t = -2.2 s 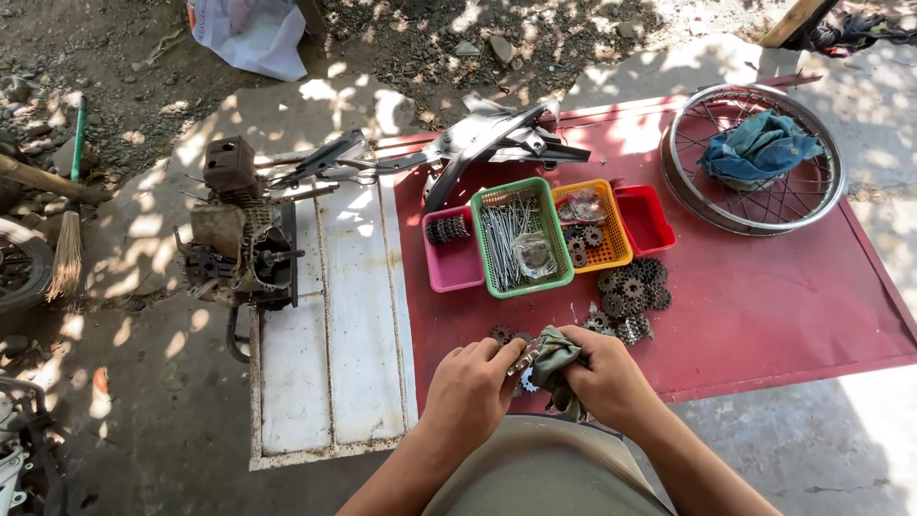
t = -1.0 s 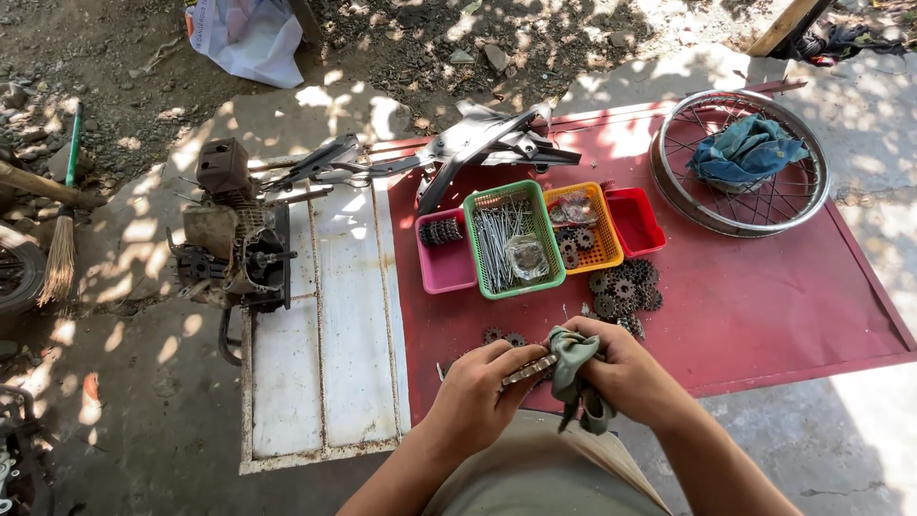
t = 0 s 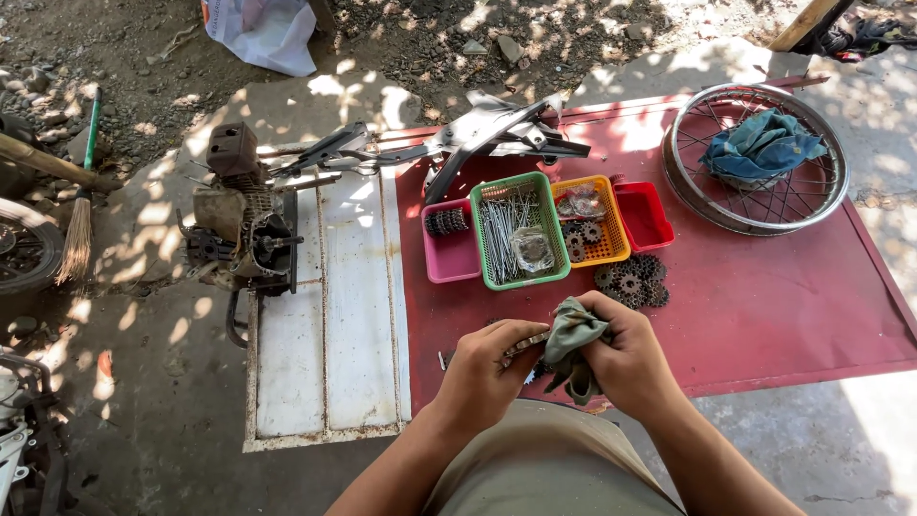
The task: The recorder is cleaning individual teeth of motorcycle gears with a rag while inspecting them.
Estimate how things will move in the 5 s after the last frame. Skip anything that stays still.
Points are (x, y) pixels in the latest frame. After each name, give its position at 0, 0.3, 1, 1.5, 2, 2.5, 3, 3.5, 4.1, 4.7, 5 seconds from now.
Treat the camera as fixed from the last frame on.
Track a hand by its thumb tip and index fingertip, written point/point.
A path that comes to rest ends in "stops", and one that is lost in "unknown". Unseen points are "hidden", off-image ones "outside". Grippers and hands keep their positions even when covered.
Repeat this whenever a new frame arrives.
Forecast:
gray-green rag: (573, 341) (559, 353) (548, 350) (556, 353) (566, 349) (554, 348) (568, 336) (543, 347) (523, 281) (510, 236) (509, 234)
rusty silver sprocket: (526, 345) (520, 351) (507, 346) (515, 337) (520, 337) (507, 337) (503, 346) (497, 297) (488, 162) (494, 109) (457, 266)
left hand: (538, 357)/(547, 329) (527, 360)/(541, 329) (521, 359)/(530, 329) (547, 362)/(538, 325) (549, 361)/(534, 324) (528, 343)/(526, 329) (524, 354)/(518, 338) (517, 336)/(490, 295) (513, 200)/(500, 200) (513, 170)/(496, 165) (507, 162)/(493, 165)
right hand: (575, 335)/(561, 324) (558, 353)/(546, 329) (549, 353)/(534, 330) (554, 353)/(527, 330) (571, 365)/(545, 326) (552, 353)/(527, 322) (570, 322)/(542, 278) (545, 352)/(522, 330) (489, 235)/(486, 221) (497, 186)/(499, 165) (493, 183)/(489, 157)

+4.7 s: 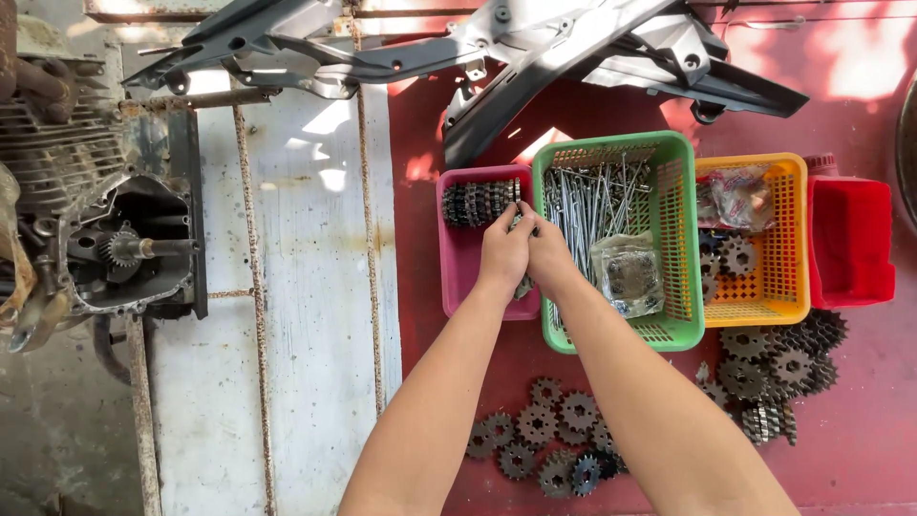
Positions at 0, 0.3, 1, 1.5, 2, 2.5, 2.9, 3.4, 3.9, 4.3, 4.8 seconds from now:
gray-green rag: (524, 281) (524, 280) (576, 392) (550, 375) (552, 431) (499, 422) (503, 441) (530, 413) (564, 443) (548, 456) (583, 460)
rusty silver sprocket: (516, 202) (457, 484) stops
black sprocket: (585, 474) (585, 474) (585, 474) (545, 363) (508, 432) (500, 459) (485, 492) (488, 511) outside outside outside
left hand: (532, 217)/(515, 205) (527, 210)/(511, 206) (524, 381)/(517, 368) (524, 346)/(526, 347) (470, 357)/(512, 350) (463, 378)/(503, 375) (452, 386)/(502, 376) (472, 388)/(522, 389) (471, 409)/(525, 412) (507, 450)/(513, 476) (518, 447)/(504, 426)
right hand: (514, 229)/(518, 204) (511, 226)/(508, 197) (578, 378)/(568, 361) (558, 357)/(553, 343) (556, 450)/(547, 376) (484, 436)/(511, 354) (493, 451)/(502, 377) (512, 425)/(542, 338) (542, 441)/(530, 392) (534, 451)/(530, 446) (579, 443)/(553, 423)

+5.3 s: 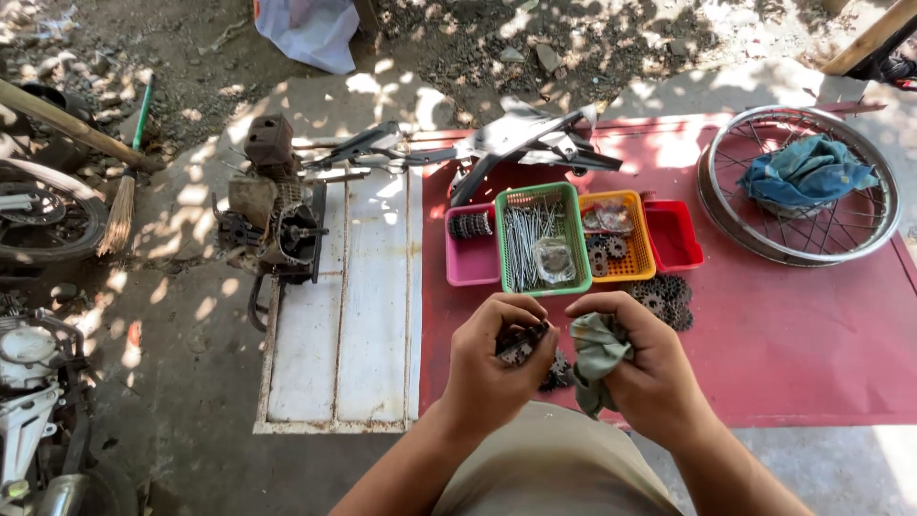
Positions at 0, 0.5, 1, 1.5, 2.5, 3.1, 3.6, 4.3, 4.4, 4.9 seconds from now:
gray-green rag: (596, 353) (588, 340) (576, 332) (584, 352) (573, 332) (572, 328) (565, 354) (569, 350) (569, 345) (567, 357)
black sprocket: (521, 337) (533, 339) (550, 354) (528, 335) (546, 349) (550, 354) (534, 343) (538, 338) stops
left hand: (555, 339)/(536, 324) (559, 339)/(543, 325) (560, 369)/(563, 328) (551, 337)/(556, 316) (548, 348)/(555, 345) (548, 368)/(562, 335) (537, 348)/(541, 326) (536, 343)/(544, 321) (533, 342)/(543, 321) (533, 345)/(540, 334)
right hand: (596, 355)/(572, 316) (587, 336)/(570, 303) (576, 342)/(560, 307) (581, 366)/(564, 322) (571, 337)/(549, 301) (574, 338)/(560, 305) (571, 369)/(547, 332) (563, 344)/(542, 325) (566, 339)/(545, 327) (568, 361)/(540, 323)

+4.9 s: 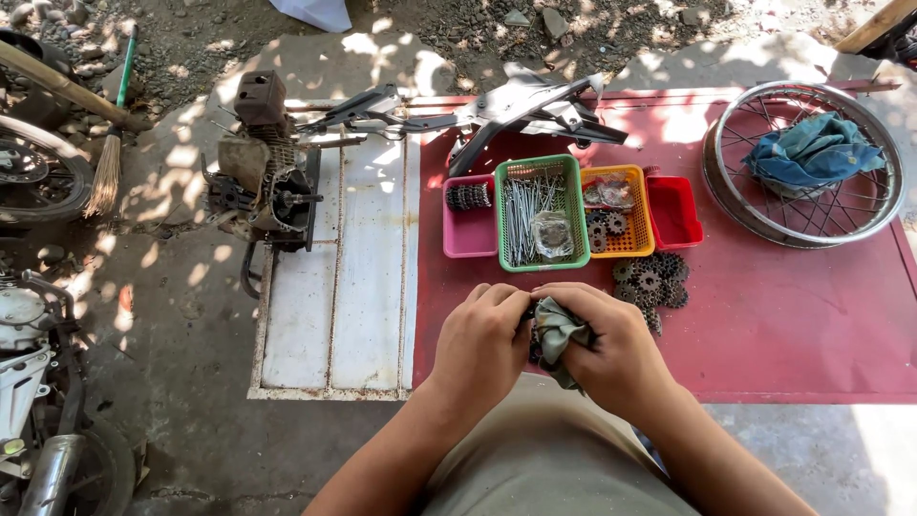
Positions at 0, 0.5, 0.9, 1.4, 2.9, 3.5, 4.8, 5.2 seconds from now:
gray-green rag: (559, 335) (597, 319) (580, 335) (579, 331) (593, 338) (589, 337) (569, 335) (580, 327)
black sprocket: (529, 311) (544, 307) (542, 313) (547, 325) (547, 313) (553, 314) (545, 317) (551, 309)
left hand: (524, 323)/(532, 311) (537, 320)/(536, 310) (535, 325)/(534, 313) (530, 337)/(527, 335) (543, 319)/(557, 304) (541, 322)/(551, 309) (524, 335)/(531, 321) (550, 318)/(555, 294)
right hand: (559, 340)/(533, 300) (602, 317)/(572, 249) (583, 326)/(550, 296) (579, 330)/(562, 313) (589, 330)/(555, 306) (588, 332)/(551, 307) (571, 336)/(543, 309) (581, 312)/(555, 297)

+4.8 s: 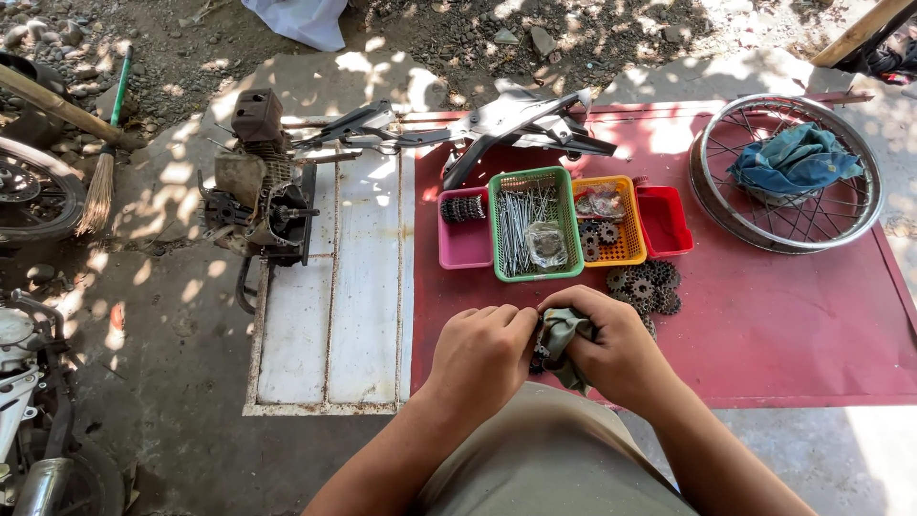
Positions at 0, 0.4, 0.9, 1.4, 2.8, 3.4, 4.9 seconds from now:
gray-green rag: (565, 340) (575, 331) (575, 336) (570, 339) (583, 337) (569, 331) (585, 347)
left hand: (520, 341)/(527, 327) (545, 323)/(550, 300) (545, 314)/(549, 300) (538, 321)/(551, 303) (555, 320)/(563, 301) (538, 325)/(558, 292) (540, 324)/(549, 309)
right hand: (566, 341)/(538, 314) (575, 317)/(550, 302) (575, 332)/(547, 294) (564, 335)/(549, 301) (579, 309)/(552, 307) (570, 316)/(553, 303) (582, 349)/(551, 302)

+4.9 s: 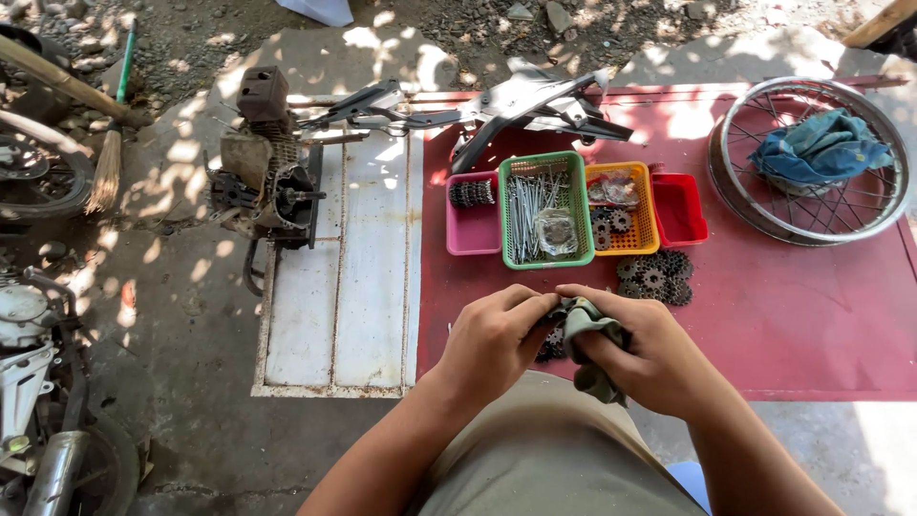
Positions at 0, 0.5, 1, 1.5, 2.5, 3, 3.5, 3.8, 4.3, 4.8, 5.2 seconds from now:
gray-green rag: (592, 343) (594, 326) (650, 307) (598, 333) (610, 333) (612, 320) (595, 320) (590, 341) (593, 322) (581, 327) (599, 319)
black sprocket: (555, 312) (554, 307) (546, 289) (551, 304) (562, 307) (566, 317) (562, 323) (553, 318) (555, 308) (552, 317) (548, 307)
left hand: (546, 318)/(555, 303) (558, 312)/(555, 298) (549, 303)/(553, 284) (553, 306)/(561, 296) (558, 313)/(562, 301) (560, 323)/(563, 312) (557, 328)/(558, 320) (550, 326)/(554, 315) (559, 319)/(568, 299) (546, 317)/(561, 303) (551, 306)/(563, 295)
right hand: (588, 345)/(557, 296) (595, 297)/(561, 295) (675, 268)/(659, 259) (590, 318)/(577, 281) (602, 321)/(578, 289) (608, 290)/(586, 285) (584, 305)/(568, 294) (576, 339)/(554, 310) (588, 295)/(568, 286) (576, 322)/(559, 299) (590, 301)/(571, 280)

